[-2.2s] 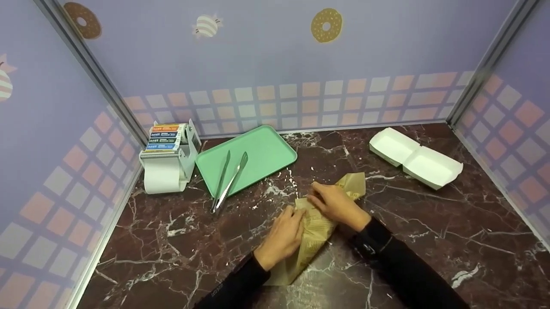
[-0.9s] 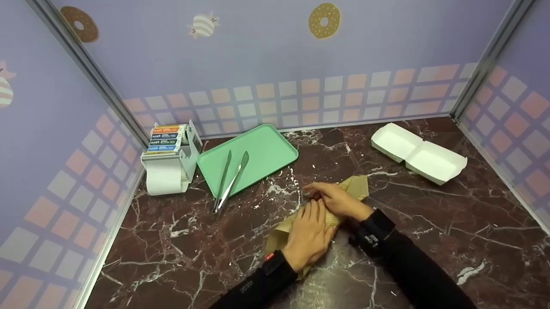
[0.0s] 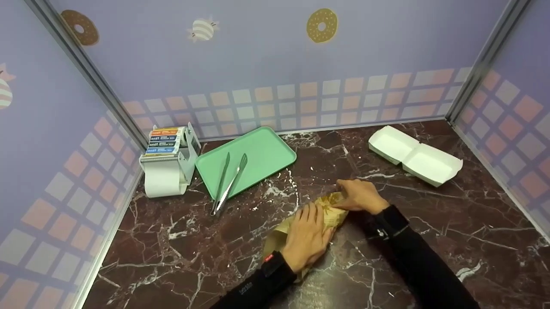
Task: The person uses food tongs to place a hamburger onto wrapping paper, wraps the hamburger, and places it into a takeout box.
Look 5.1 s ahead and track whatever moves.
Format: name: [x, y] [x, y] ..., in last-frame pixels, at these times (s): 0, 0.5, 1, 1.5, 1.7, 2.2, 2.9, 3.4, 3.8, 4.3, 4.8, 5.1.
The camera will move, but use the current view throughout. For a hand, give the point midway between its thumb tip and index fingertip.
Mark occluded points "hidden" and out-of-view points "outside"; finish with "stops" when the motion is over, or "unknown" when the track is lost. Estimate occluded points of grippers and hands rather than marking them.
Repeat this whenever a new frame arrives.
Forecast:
hamburger in brown wrapping paper: [320, 222] [319, 221] [320, 221] [320, 221] [320, 220] [317, 222] [314, 225] [314, 226] [313, 227] [313, 229] [313, 233] [312, 234]
left hand: [322, 212] [322, 211] [321, 211] [321, 212] [321, 212] [321, 212] [316, 207] [320, 212] [320, 216] [320, 214] [316, 218] [314, 220]
right hand: [332, 195] [342, 186] [337, 193] [334, 185] [335, 182] [328, 199] [328, 212] [327, 203] [319, 203] [320, 206] stops

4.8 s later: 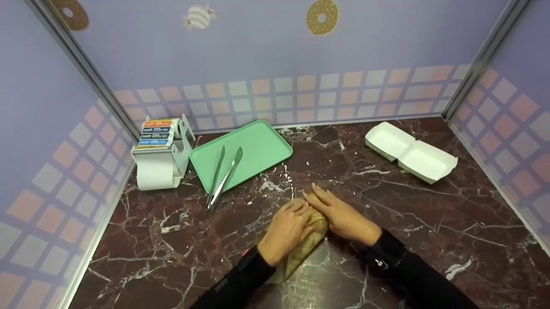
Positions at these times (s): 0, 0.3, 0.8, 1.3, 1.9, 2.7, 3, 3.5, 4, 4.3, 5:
hamburger in brown wrapping paper: [308, 228] [307, 230] [303, 232] [303, 231] [306, 227] [303, 225] [305, 223] [311, 214] [312, 213] [311, 210] [316, 207]
left hand: [311, 214] [309, 216] [300, 216] [290, 217] [290, 220] [295, 217] [292, 212] [293, 206] [292, 204] [294, 198] [299, 190]
right hand: [316, 201] [314, 204] [312, 222] [309, 222] [306, 225] [303, 228] [302, 234] [316, 223] [308, 227] [320, 226] [312, 218]

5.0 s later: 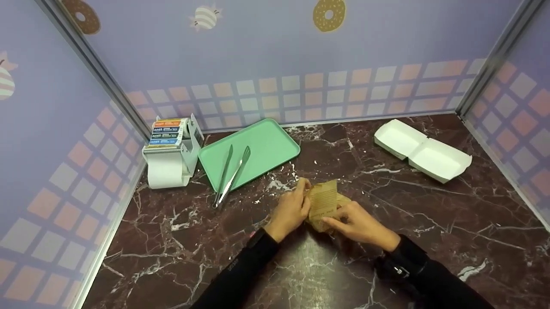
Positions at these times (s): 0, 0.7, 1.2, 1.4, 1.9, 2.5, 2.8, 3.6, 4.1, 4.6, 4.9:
left hand: [306, 189] [318, 191] [318, 191] [317, 191] [313, 192] [322, 194] [329, 205] [331, 205] [329, 208] stops
right hand: [318, 217] [325, 197] [326, 199] [321, 202] [316, 208] [317, 208] [320, 208] [322, 210] stops

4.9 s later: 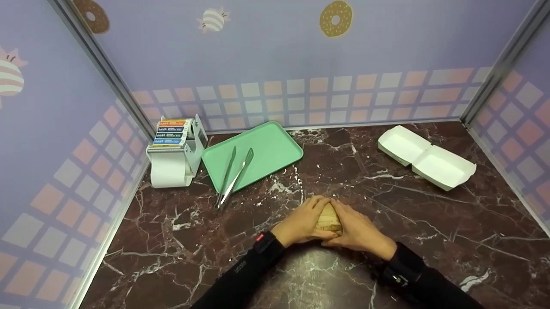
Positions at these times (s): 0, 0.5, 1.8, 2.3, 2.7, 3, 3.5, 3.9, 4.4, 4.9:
hamburger in brown wrapping paper: [327, 220] [326, 219] [322, 218] [317, 218] stops
left hand: [330, 213] [330, 213] [317, 197] [280, 165] [161, 158] [144, 170] [154, 175] [154, 180] [155, 181] [155, 186]

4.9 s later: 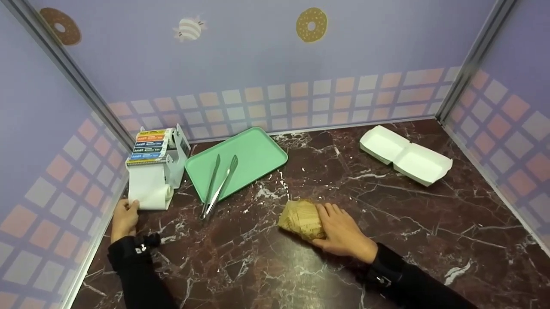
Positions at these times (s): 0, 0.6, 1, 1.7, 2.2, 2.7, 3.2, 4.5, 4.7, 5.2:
yellow label sticker: [144, 162] [144, 162] [144, 162] [144, 162] [144, 162] [146, 162] [146, 162] [184, 136] [219, 141] [288, 180]
left hand: [136, 199] [136, 204] [136, 197] [126, 169] [130, 166] [134, 165] [135, 161] [183, 134] [216, 137] [282, 168]

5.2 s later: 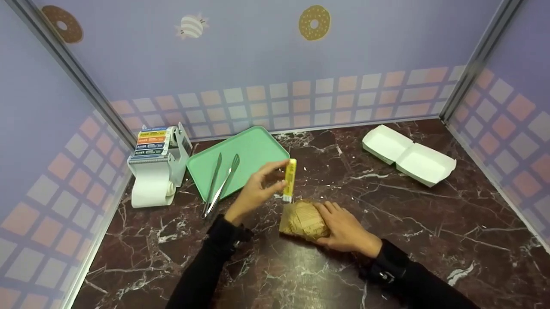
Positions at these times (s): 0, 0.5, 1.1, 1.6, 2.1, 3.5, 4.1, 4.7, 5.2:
hamburger in brown wrapping paper: [306, 221] [307, 224] [307, 225] [307, 225] [307, 225] [303, 232] stops
yellow label sticker: [290, 180] [310, 195] [310, 197] [310, 198] [311, 200] [305, 214] [304, 214] [304, 219] [303, 222]
left hand: [284, 168] [305, 186] [306, 191] [306, 193] [308, 194] [307, 211] [307, 210] [306, 218] [305, 222]

